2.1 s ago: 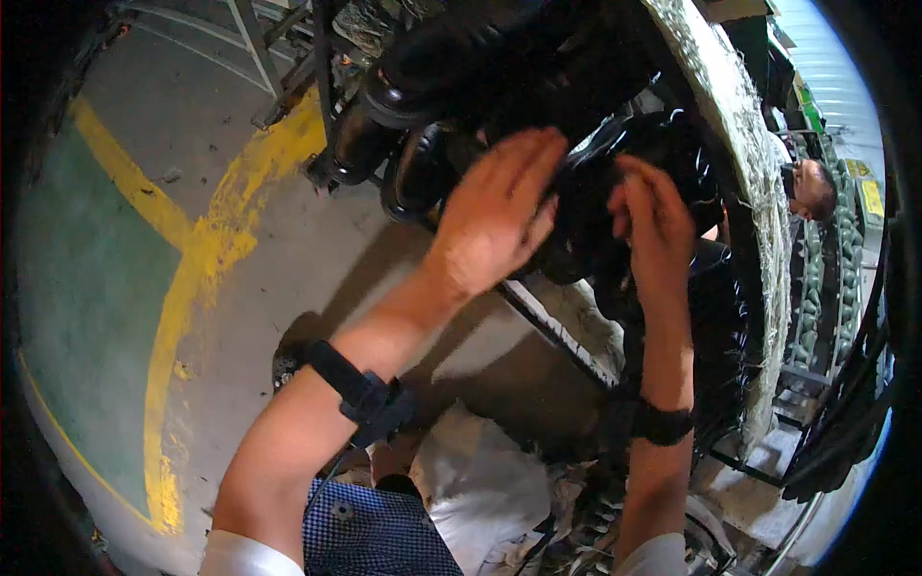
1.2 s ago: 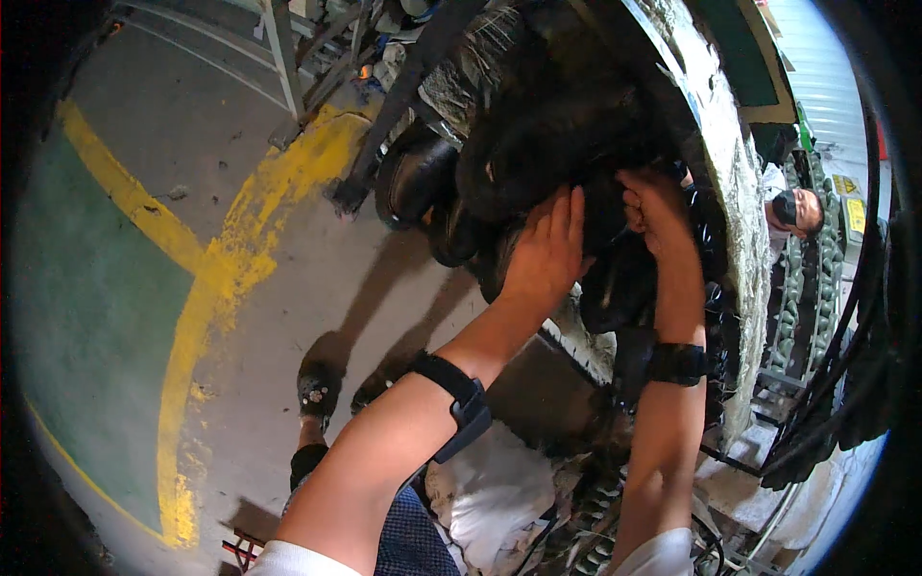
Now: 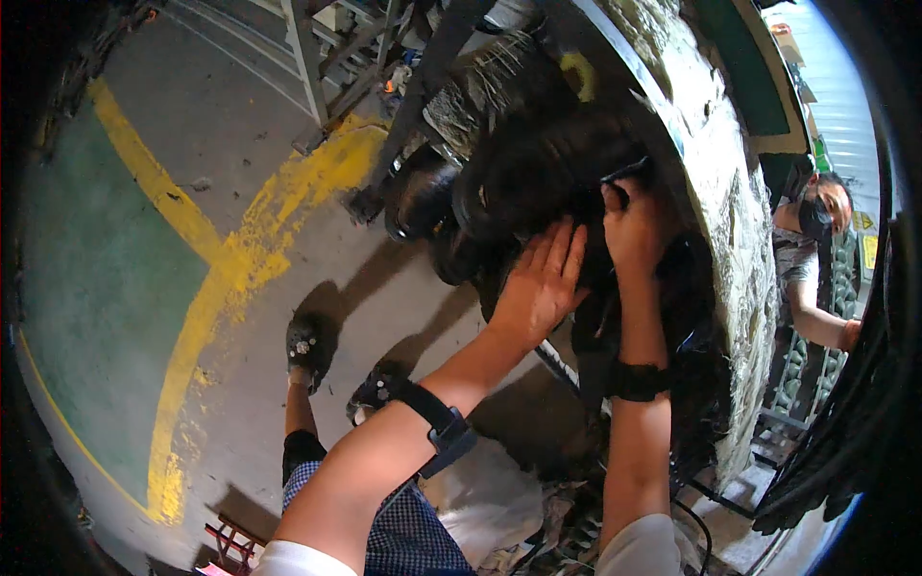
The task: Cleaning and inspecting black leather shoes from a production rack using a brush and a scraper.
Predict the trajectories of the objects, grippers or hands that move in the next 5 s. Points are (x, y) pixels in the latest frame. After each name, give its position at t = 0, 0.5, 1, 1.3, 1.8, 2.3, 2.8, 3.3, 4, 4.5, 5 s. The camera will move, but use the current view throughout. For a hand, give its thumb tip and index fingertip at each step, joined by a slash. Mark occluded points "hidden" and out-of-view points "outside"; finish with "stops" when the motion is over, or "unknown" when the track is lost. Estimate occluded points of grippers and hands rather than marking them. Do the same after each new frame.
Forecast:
black leather shoe: (422, 194) (422, 194) (422, 194) (422, 194) (422, 194) (422, 194) (422, 194) (422, 194) (403, 176) (394, 232) (199, 480)
black leather shoe: (458, 252) (458, 252) (458, 252) (458, 252) (458, 252) (458, 252) (458, 252) (458, 252) (451, 258) (423, 308) (205, 533)
left hand: (581, 288)/(579, 224) (568, 285)/(570, 222) (526, 222)/(517, 133) (533, 215)/(525, 134) (518, 185)/(516, 138) (523, 201)/(511, 130) (342, 334)/(339, 314) (331, 339)/(328, 321) (469, 196)/(472, 173) (444, 269)/(427, 263) (172, 500)/(181, 521)
right hand: (604, 191)/(617, 182) (645, 187)/(659, 197) (596, 189)/(615, 181) (631, 186)/(645, 180) (575, 159)/(579, 166) (546, 224)/(553, 247) (460, 369)/(460, 391) (503, 354)/(526, 342) (574, 345)/(589, 336) (535, 275)/(546, 272) (383, 420)/(394, 415)

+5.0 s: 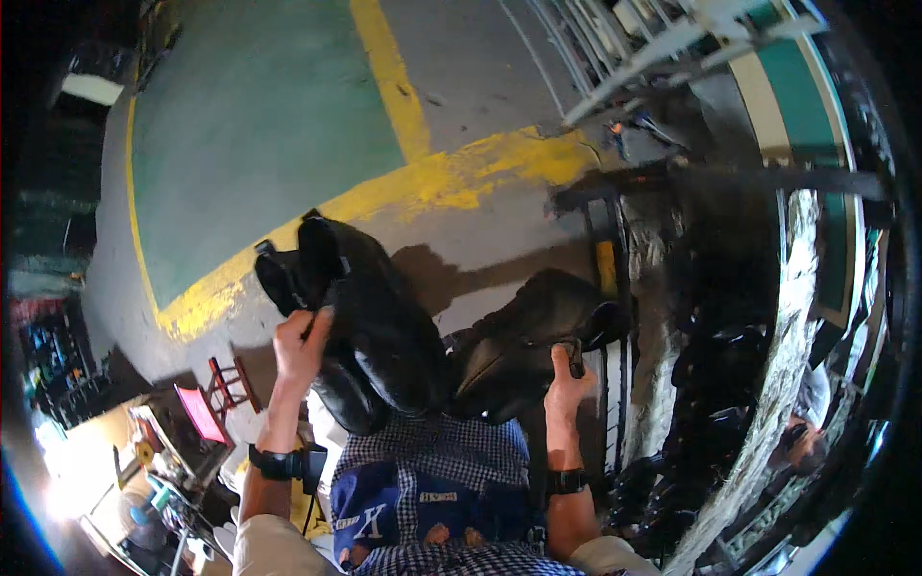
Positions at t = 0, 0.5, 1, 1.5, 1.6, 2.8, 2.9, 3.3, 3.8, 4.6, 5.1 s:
black leather shoe: hidden hidden hidden (48, 284) (52, 303) (125, 406) (140, 413) (202, 433) (207, 429) stops
black leather shoe: (530, 343) (253, 278) (88, 280) (77, 309) (83, 323) (133, 407) (146, 412) (209, 427) (203, 415) stops
black leather shoe: (375, 314) (178, 375) (133, 421) (126, 423) (129, 434) (156, 416) (159, 406) (178, 400) (176, 405) (156, 391) (162, 382)
black leather shoe: (324, 360) (204, 430) (169, 447) (143, 427) (141, 433) (131, 406) (133, 400) (152, 407) (151, 414) (134, 402) (141, 396)
left hand: (328, 315)/(314, 337) (171, 401)/(182, 421) (144, 455)/(156, 467) (146, 464)/(149, 463) (149, 472)/(150, 468) (156, 440)/(151, 424) (159, 428)/(153, 414) (176, 418)/(166, 407) (171, 422)/(163, 413) (152, 408)/(141, 399) (156, 398)/(146, 391)
right hand: (560, 348)/(561, 351) (252, 253)/(278, 251) (70, 253)/(75, 247) (62, 295)/(64, 289) (64, 308)/(66, 304) (132, 413)/(127, 406) (146, 418)/(142, 413) (196, 417)/(197, 420) (165, 410)/(169, 406) (178, 403)/(183, 396) (192, 417)/(195, 407)

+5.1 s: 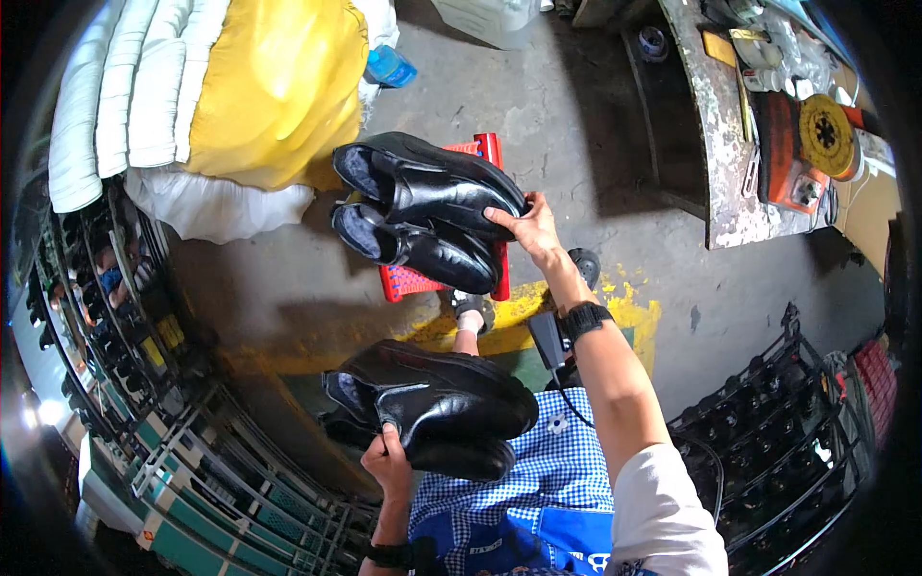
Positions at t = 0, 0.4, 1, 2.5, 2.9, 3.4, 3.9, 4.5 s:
black leather shoe: (429, 184) (540, 186) (663, 220) (462, 181) stops
black leather shoe: (418, 248) (418, 248) (418, 248) (418, 246) (449, 251) stops
black leather shoe: (432, 393) (449, 387) (505, 384) (436, 377) (424, 372) (503, 431) (697, 456) (606, 445)
black leather shoe: (429, 451) (443, 450) (486, 452) (434, 431) (411, 434) (426, 474) (594, 479) (517, 496)
left hand: (386, 424)/(393, 454) (398, 417)/(407, 447) (454, 415)/(451, 447) (395, 402)/(403, 431) (360, 394)/(371, 423) (402, 423)/(393, 385) (713, 434)/(692, 410) (576, 437)/(520, 442)
right hand: (490, 211)/(522, 197) (598, 259)/(578, 259) (684, 304)/(670, 294) (482, 271)/(505, 255) (523, 340)/(517, 314) (561, 486)/(580, 429) (684, 502)/(687, 464) (630, 485)/(633, 445)

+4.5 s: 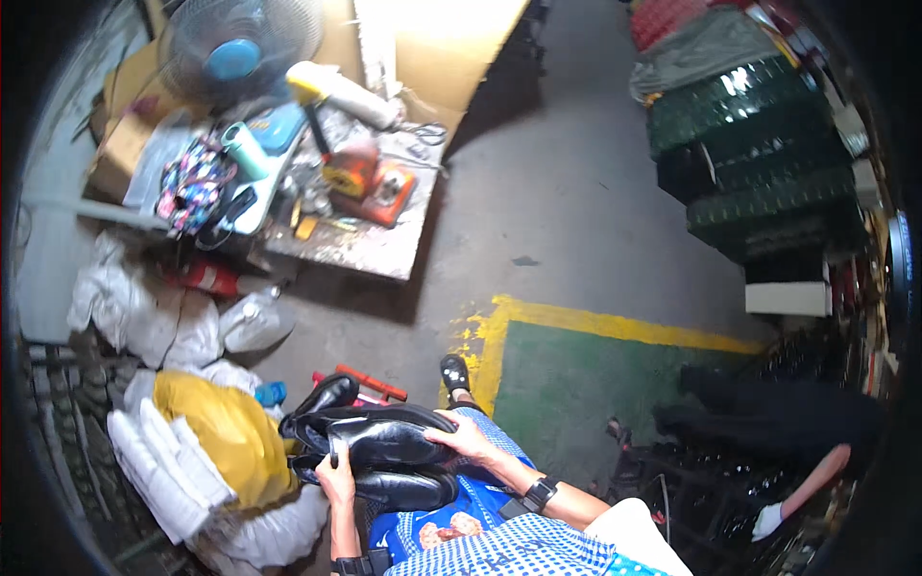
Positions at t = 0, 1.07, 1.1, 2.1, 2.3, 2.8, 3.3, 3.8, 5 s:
black leather shoe: (375, 435) (379, 430) (382, 429) (406, 416) (407, 416) (419, 422) (427, 454) (446, 464) (467, 447)
black leather shoe: (386, 487) (402, 460) (404, 458) (434, 434) (433, 437) (441, 443) (451, 474) (471, 481) (493, 461)
small brush with wooden handle: (291, 213) (291, 213) (291, 213) (310, 190) (309, 191) (339, 319) (344, 396) (358, 388) (357, 408)
left hand: (342, 444)/(344, 463) (366, 451)/(381, 466) (369, 451)/(385, 466) (394, 443)/(408, 456) (399, 444)/(413, 461) (414, 447)/(429, 456) (429, 478)/(446, 485) (449, 490)/(466, 496) (468, 464)/(483, 469)
right hand: (427, 434)/(428, 416) (355, 266)/(367, 254) (348, 262)/(360, 252) (322, 189)/(330, 185) (320, 187)/(329, 192) (368, 308)/(374, 313) (363, 384)/(362, 379) (375, 377)/(373, 371) (372, 391)/(375, 395)

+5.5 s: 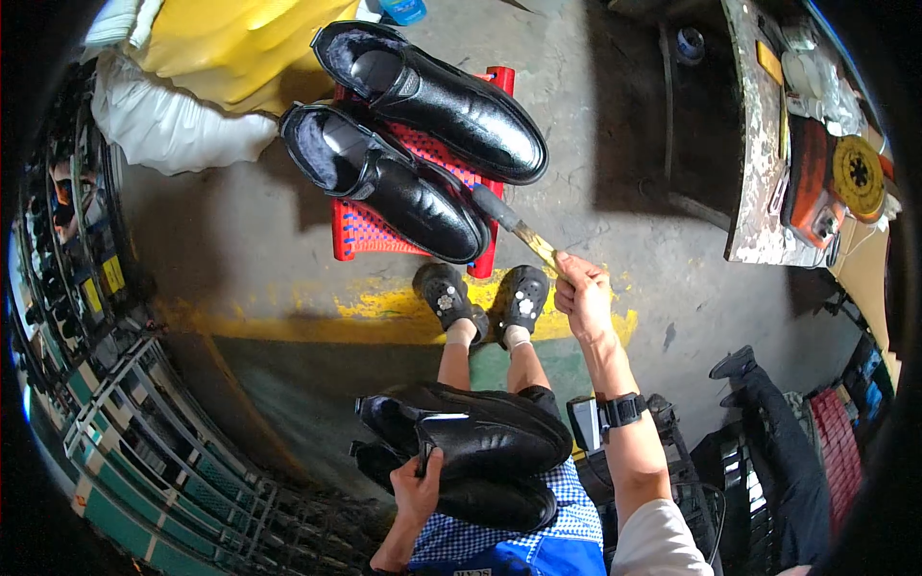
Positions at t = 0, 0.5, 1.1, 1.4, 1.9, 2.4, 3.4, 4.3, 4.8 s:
black leather shoe: (464, 431) (465, 427) (468, 424) (473, 426) (470, 433) (462, 503) (579, 537) (652, 526) (736, 483)
black leather shoe: (464, 495) (464, 494) (465, 488) (470, 494) (467, 509) outside outside outside outside
small brush with wooden handle: (520, 230) (534, 247) (675, 220) (773, 172) stops
left hand: (435, 452)/(437, 466) (436, 450)/(434, 467) (435, 448)/(432, 468) (439, 452)/(438, 470) (430, 480)/(428, 502) (415, 555)/(400, 555) outside outside/(498, 572) (671, 570)/(626, 552)
right hand: (563, 256)/(560, 270) (575, 273)/(569, 280) (683, 272)/(669, 284) (763, 207)/(755, 202) (660, 355)/(658, 308) (585, 543)/(623, 447) outside/(642, 521) outside (727, 543)/(703, 521)

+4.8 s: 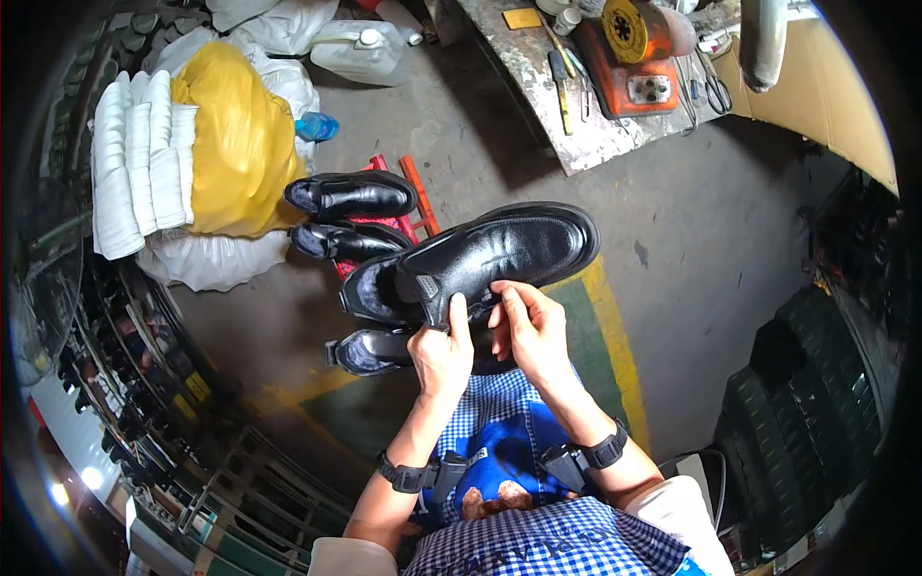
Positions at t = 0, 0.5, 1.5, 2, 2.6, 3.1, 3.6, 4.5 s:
black leather shoe: (473, 264) (457, 262) (440, 275) (437, 285) (425, 290) (433, 315) (447, 347) (435, 369)
black leather shoe: (403, 351) (399, 357) (432, 330) (414, 334) (372, 331) (339, 335) (329, 348) (337, 375)
small brush with wooden handle: (560, 91) (560, 91) (560, 91) (547, 150) (494, 277) (537, 318) (536, 361) (549, 400)
left hand: (460, 300)/(458, 307) (453, 300)/(453, 302) (407, 301)/(413, 313) (414, 307)/(413, 317) (412, 310)/(407, 318) (395, 326)/(389, 353) (412, 346)/(384, 358) (400, 376)/(390, 383)
right hand: (507, 292)/(492, 288) (467, 278)/(474, 299) (568, 122)/(591, 115) (588, 183)/(585, 176) (557, 264)/(557, 273) (590, 305)/(582, 307) (586, 350)/(581, 359) (601, 380)/(596, 385)

